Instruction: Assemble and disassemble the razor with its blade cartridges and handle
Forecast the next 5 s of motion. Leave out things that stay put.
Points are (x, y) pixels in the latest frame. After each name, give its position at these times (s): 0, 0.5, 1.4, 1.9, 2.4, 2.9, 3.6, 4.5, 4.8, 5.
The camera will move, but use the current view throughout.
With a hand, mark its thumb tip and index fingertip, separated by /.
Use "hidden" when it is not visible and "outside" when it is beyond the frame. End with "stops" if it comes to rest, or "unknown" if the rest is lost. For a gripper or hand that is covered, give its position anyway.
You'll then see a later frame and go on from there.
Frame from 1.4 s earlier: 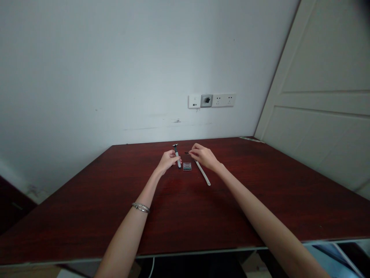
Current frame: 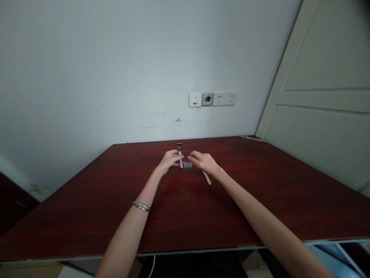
silver and black razor handle: (180, 156) (181, 156) (180, 155) (180, 155) (179, 150) stops
black blade cartridge with green strip: (187, 157) (186, 158) (186, 156) (186, 156) (190, 146) stops
left hand: (184, 157)/(183, 155) (185, 157)/(183, 156) (184, 157)/(182, 156) (184, 156)/(182, 155) (183, 150)/(182, 150) (184, 153)/(182, 150) (184, 146)/(181, 148) (183, 148)/(182, 151) (180, 148)/(184, 154) (180, 148)/(183, 155)
right hand: (191, 160)/(189, 159) (191, 161)/(188, 160) (190, 155)/(190, 158) (188, 154)/(187, 157) (192, 144)/(191, 146) (192, 146)/(191, 147) (193, 143)/(191, 144) stops

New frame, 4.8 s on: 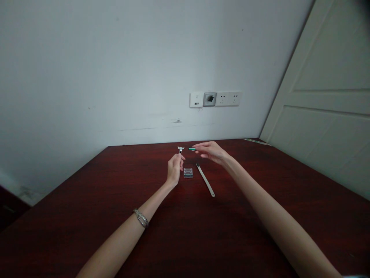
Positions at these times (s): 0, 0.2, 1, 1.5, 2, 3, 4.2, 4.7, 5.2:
silver and black razor handle: (180, 155) (180, 156) (185, 158) stops
black blade cartridge with green strip: (193, 149) (193, 149) (188, 149) stops
left hand: (180, 154)/(184, 160) (180, 155)/(184, 162) (185, 156)/(188, 167) stops
right hand: (196, 149)/(193, 147) (196, 151)/(193, 148) (193, 148)/(191, 149) stops

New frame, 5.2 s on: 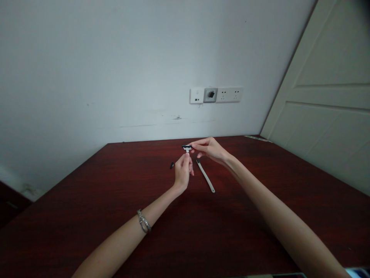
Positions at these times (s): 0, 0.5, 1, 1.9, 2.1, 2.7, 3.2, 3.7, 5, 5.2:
silver and black razor handle: (187, 155) (187, 155) (188, 155) (187, 154) (187, 154) (185, 153) (188, 148) (194, 146) stops
black blade cartridge with green strip: (187, 146) (187, 146) (187, 146) (187, 146) (187, 146) (189, 139) (193, 144) (196, 143) (193, 142) (193, 142)
left hand: (188, 154)/(191, 164) (187, 154)/(191, 164) (188, 154)/(191, 164) (187, 153)/(190, 164) (188, 153)/(191, 164) (188, 152)/(192, 159) (187, 141)/(193, 141) (194, 141)/(198, 137) (192, 143)/(193, 143) (191, 141)/(192, 142)
right hand: (192, 147)/(188, 146) (192, 147)/(188, 147) (192, 147)/(188, 147) (192, 148)/(187, 148) (192, 148)/(187, 148) (192, 140)/(190, 141) (194, 142)/(194, 144) (194, 143)/(193, 146) (197, 141)/(196, 143) (197, 141)/(197, 143)

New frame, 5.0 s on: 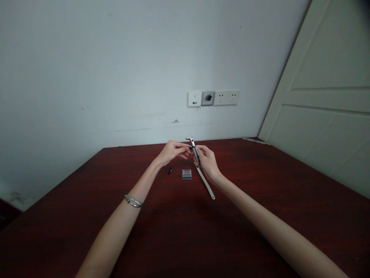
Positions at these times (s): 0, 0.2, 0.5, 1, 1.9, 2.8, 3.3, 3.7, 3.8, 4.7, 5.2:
silver and black razor handle: (195, 152) (194, 152) (195, 152) (200, 151) (203, 153) (203, 154) (203, 154) (201, 156) (200, 156) (194, 170) (192, 166)
black blade cartridge with green strip: (191, 148) (191, 147) (190, 146) (191, 145) (190, 156) (188, 156) (189, 159) (187, 160) (186, 160) (188, 149) (189, 150)
left hand: (190, 149)/(191, 149) (188, 147)/(190, 148) (187, 147)/(191, 147) (187, 145)/(191, 145) (188, 158)/(193, 154) (188, 156)/(185, 160) (187, 162)/(195, 156) (184, 165)/(194, 158) (185, 165)/(193, 158) (183, 151)/(194, 149) (183, 148)/(195, 149)
right hand: (195, 147)/(194, 149) (195, 147)/(195, 149) (196, 147)/(197, 149) (201, 144)/(198, 146) (193, 151)/(198, 158) (193, 152)/(194, 160) (192, 155)/(194, 161) (191, 157)/(193, 163) (190, 157)/(192, 163) (194, 168)/(189, 172) (191, 165)/(188, 171)

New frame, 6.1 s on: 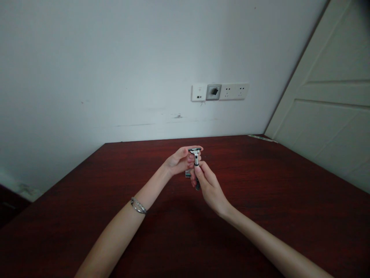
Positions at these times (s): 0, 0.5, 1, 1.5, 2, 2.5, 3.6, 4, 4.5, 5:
silver and black razor handle: (197, 168) (197, 168) (197, 169) (197, 168) (211, 157) (210, 152) (202, 163) (198, 163) stops
left hand: (189, 150)/(202, 150) (188, 152)/(202, 150) (187, 154)/(201, 151) (193, 149)/(201, 148) (193, 143)/(195, 150) (192, 150)/(191, 154) (189, 148)/(189, 154) (191, 150)/(192, 156) (190, 152)/(194, 154) (190, 153)/(194, 152)
right hand: (195, 167)/(192, 173) (196, 167)/(193, 176) (196, 168)/(192, 174) (197, 168)/(192, 172) (202, 156)/(203, 153) (202, 149)/(201, 151) (202, 165)/(197, 170) (197, 166)/(194, 168) stops

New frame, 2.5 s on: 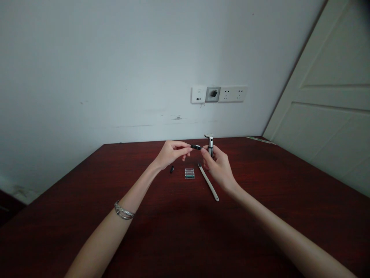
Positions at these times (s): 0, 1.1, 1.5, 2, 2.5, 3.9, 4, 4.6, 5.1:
silver and black razor handle: (210, 152) (203, 164) (199, 163) stops
right hand: (203, 150)/(201, 152) (203, 165)/(198, 170) (198, 166)/(194, 168) (198, 166)/(195, 168) (198, 166)/(194, 169) (197, 165)/(194, 170) (197, 165)/(194, 169) (196, 165)/(193, 169) (197, 165)/(192, 166)

